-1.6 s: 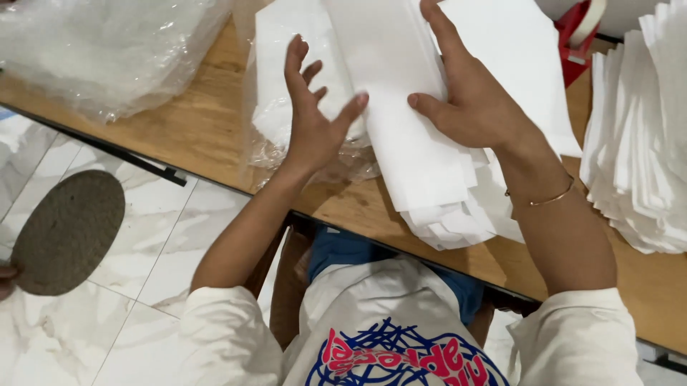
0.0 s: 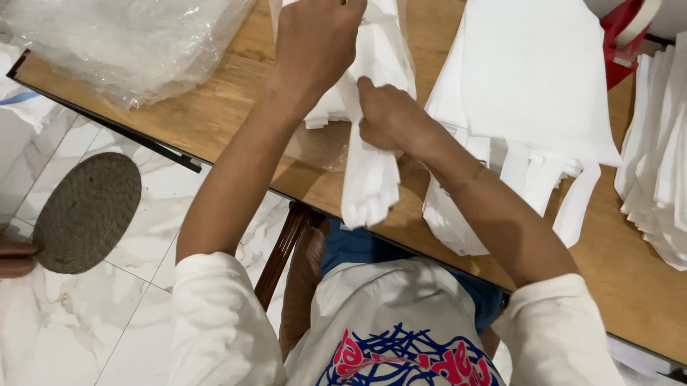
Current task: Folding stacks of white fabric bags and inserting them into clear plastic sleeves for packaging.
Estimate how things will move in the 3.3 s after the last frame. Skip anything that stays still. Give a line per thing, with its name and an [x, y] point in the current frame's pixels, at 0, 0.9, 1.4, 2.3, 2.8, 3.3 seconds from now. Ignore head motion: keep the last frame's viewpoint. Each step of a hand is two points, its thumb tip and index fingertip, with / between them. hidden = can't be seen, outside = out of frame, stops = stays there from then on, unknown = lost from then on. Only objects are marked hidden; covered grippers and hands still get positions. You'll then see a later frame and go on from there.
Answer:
folded stack of white fabric bags: [374, 80] [352, 56] stops
left hand: [316, 27]/[345, 17] [338, 106]/[355, 92] [338, 105]/[345, 94] [327, 126]/[342, 111] [297, 132]/[308, 126] [309, 140]/[314, 126]
right hand: [377, 119]/[369, 105] [364, 117]/[369, 84] [367, 130]/[367, 96] [352, 136]/[354, 110] [349, 141]/[348, 113] [350, 134]/[351, 106]

